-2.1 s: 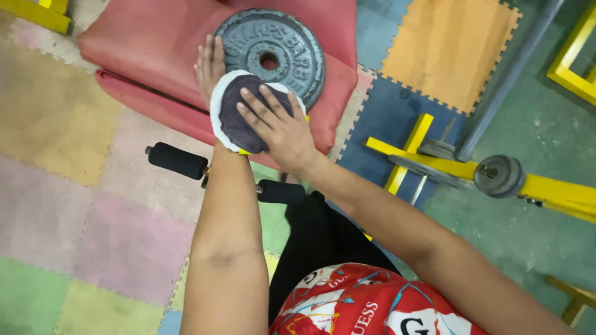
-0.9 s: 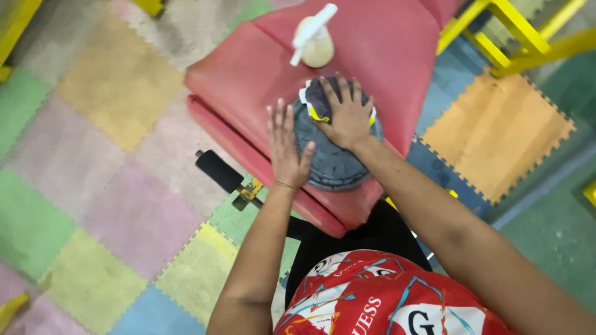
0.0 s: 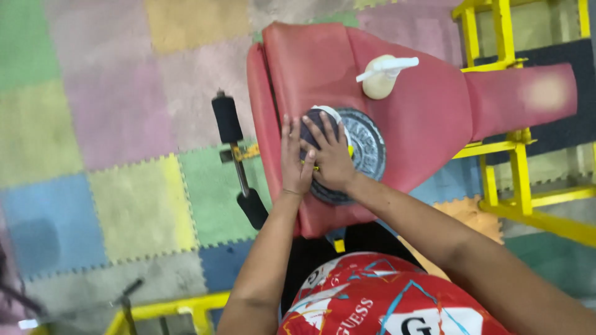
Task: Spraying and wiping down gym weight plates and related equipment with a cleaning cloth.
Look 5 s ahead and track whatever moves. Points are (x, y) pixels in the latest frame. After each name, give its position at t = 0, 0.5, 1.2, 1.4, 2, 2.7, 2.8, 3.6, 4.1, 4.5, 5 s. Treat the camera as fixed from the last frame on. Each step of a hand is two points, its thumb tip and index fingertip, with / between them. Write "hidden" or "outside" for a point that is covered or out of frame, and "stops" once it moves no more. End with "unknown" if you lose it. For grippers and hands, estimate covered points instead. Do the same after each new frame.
grey cast-iron weight plate: (341, 155) (350, 164) (351, 165) (350, 165) (354, 171) (354, 171) (352, 169) (352, 170) (353, 175) (351, 168) (350, 166)
dark cleaning cloth with white and yellow trim: (323, 136) (332, 177) (372, 160) (358, 142) (321, 163) (346, 180) (350, 184) (359, 135) (328, 129) (320, 173) (376, 188)
left hand: (314, 151)/(298, 120) (330, 191)/(299, 172) (319, 181)/(304, 166) (322, 181)/(304, 166) (341, 194)/(286, 177) (338, 190)/(313, 171) (334, 185)/(315, 169) (327, 185)/(316, 168) (336, 187)/(299, 171) (322, 198)/(279, 183) (320, 181)/(300, 169)
right hand: (308, 165)/(296, 138) (330, 208)/(312, 186) (379, 187)/(364, 164) (357, 168)/(345, 138) (321, 194)/(300, 179) (350, 211)/(329, 198) (359, 211)/(336, 200) (361, 157)/(352, 130) (316, 153)/(307, 129) (325, 205)/(306, 190) (388, 213)/(367, 203)

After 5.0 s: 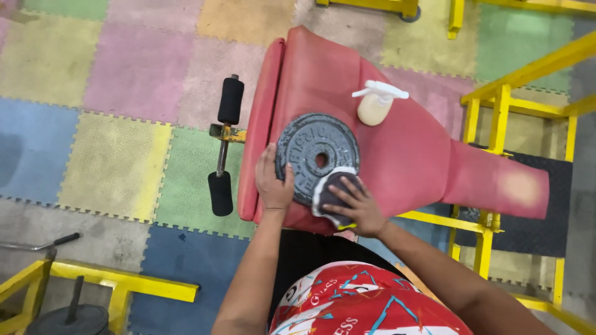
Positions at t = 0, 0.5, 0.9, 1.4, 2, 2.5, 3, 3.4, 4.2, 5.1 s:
dark cleaning cloth with white and yellow trim: (337, 195) (325, 140) (297, 128) (320, 130) (342, 169) (300, 175) (299, 124) (329, 124) (302, 177) (308, 118)
left hand: (287, 164)/(272, 144) (293, 166)/(272, 144) (295, 167)/(272, 150) (294, 167)/(273, 146) (288, 164)/(271, 143) (268, 155)/(271, 143) (276, 141)/(272, 125) (297, 143)/(288, 114) (268, 136)/(282, 121) (253, 144)/(251, 132)
right hand: (340, 225)/(323, 205) (314, 166)/(305, 138) (289, 153)/(273, 133) (313, 152)/(310, 124) (326, 188)/(335, 161) (283, 199)/(280, 166) (280, 143)/(280, 119) (309, 132)/(323, 109) (279, 198)/(285, 164) (283, 118)/(293, 98)

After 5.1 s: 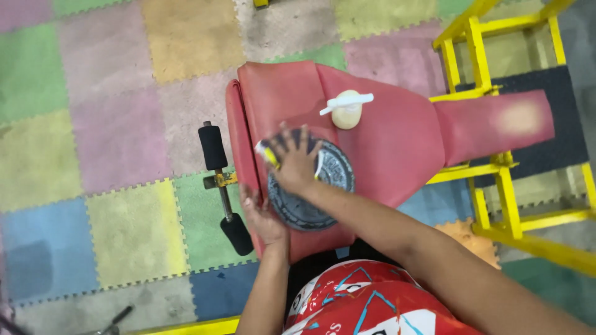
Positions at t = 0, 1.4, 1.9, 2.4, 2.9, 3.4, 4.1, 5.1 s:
grey cast-iron weight plate: (311, 185) (312, 183) (314, 185) (315, 183) (312, 178) (313, 182) (313, 181) (362, 181)
dark cleaning cloth with white and yellow trim: (288, 152) (338, 200) (271, 168) (301, 143) (329, 213) (299, 162) (338, 174) (386, 144)
left hand: (247, 200)/(241, 184) (295, 219)/(273, 214) (293, 218)/(271, 215) (293, 179)/(269, 168) (277, 170)/(272, 156) (270, 157)/(274, 147) (305, 172)/(271, 147) (358, 179)/(338, 162)
right hand: (265, 162)/(267, 139) (344, 220)/(320, 218) (274, 187)/(251, 187) (310, 166)/(291, 146) (321, 235)/(318, 208) (285, 185)/(278, 153) (329, 191)/(341, 164) (394, 145)/(380, 147)

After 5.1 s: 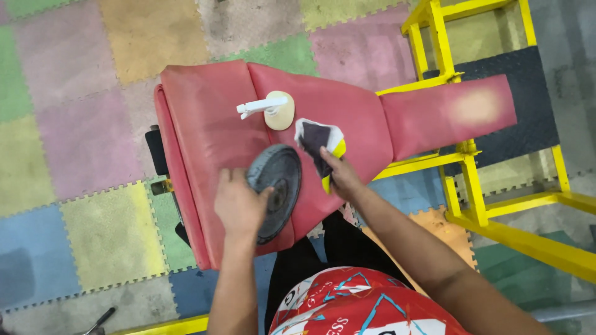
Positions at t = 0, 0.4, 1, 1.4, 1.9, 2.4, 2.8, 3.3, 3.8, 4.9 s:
grey cast-iron weight plate: (274, 193) (299, 198) (314, 208) (316, 212) (315, 217) (311, 227) (318, 215) (320, 217) (322, 219) (321, 222)
dark cleaning cloth with white and yellow trim: (319, 147) (302, 170) (359, 209) (352, 216) (348, 224) (281, 221) (288, 179) (350, 201) (271, 214) (354, 223)
left hand: (270, 190)/(246, 174) (305, 196)/(303, 185) (353, 223)/(352, 222) (335, 230)/(333, 211) (297, 217)/(273, 215) (283, 232)/(289, 209) (318, 204)/(288, 203) (308, 206)/(289, 203) (290, 224)/(291, 205) (288, 225)/(284, 208)
right hand: (325, 148)/(315, 150) (315, 177)/(305, 156) (349, 230)/(352, 209) (346, 229)/(346, 211) (345, 241)/(342, 218) (293, 240)/(267, 222) (299, 190)/(296, 193) (368, 216)/(356, 213) (281, 215)/(268, 207) (368, 242)/(345, 225)

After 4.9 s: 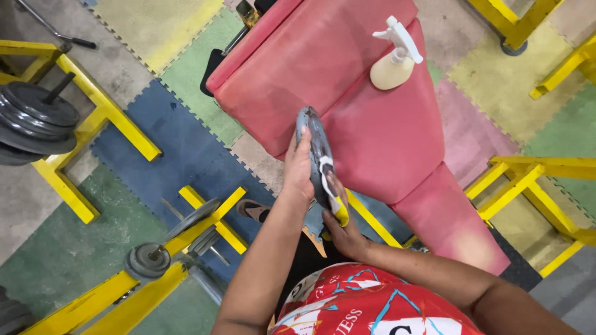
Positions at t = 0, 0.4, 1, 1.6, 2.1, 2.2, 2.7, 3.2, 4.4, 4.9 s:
grey cast-iron weight plate: (318, 160) (317, 164) (323, 158) (331, 164) (328, 163) (326, 159) (329, 157) (326, 163) (262, 176) (103, 134)
dark cleaning cloth with white and yellow trim: (333, 190) (306, 133) (333, 139) (338, 169) (312, 105) (314, 97) (349, 143) (351, 187) (283, 199) (156, 84)
left hand: (301, 129)/(308, 121) (270, 140)/(309, 122) (316, 133)/(312, 119) (311, 129)/(318, 117) (313, 131)/(320, 116) (335, 135)/(315, 120) (345, 145)/(314, 122) (335, 146)/(308, 125) (215, 185)/(227, 162) (30, 175)/(26, 145)
right hand: (324, 212)/(327, 182) (304, 156)/(297, 138) (330, 152)/(324, 148) (340, 200)/(337, 169) (311, 117)/(310, 109) (314, 107)/(312, 108) (343, 153)/(332, 154) (346, 173)/(330, 181) (297, 172)/(280, 169) (169, 62)/(160, 88)

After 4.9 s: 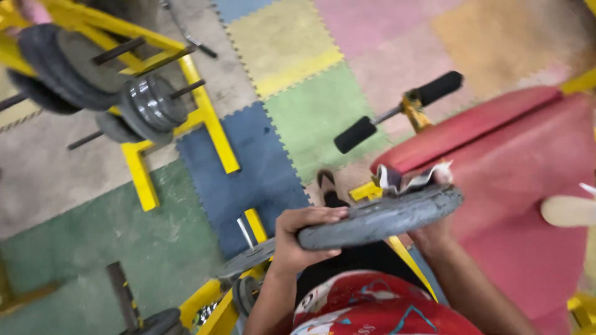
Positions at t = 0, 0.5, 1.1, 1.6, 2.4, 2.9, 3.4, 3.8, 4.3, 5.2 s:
grey cast-iron weight plate: (380, 220) (292, 132) (240, 53) (173, 13) outside outside outside outside (174, 9) (151, 34)
dark cleaning cloth with white and yellow trim: (413, 179) (333, 46) outside outside outside outside outside outside outside (129, 7)
left hand: (337, 250)/(334, 218) (241, 175)/(237, 166) (234, 94)/(212, 95) (170, 42)/(156, 49) outside outside outside outside (173, 18)/(181, 28) (152, 45)/(161, 54)
right hand: (444, 170)/(416, 183) (347, 29)/(332, 59) outside outside outside outside outside outside outside (124, 13)/(126, 17)

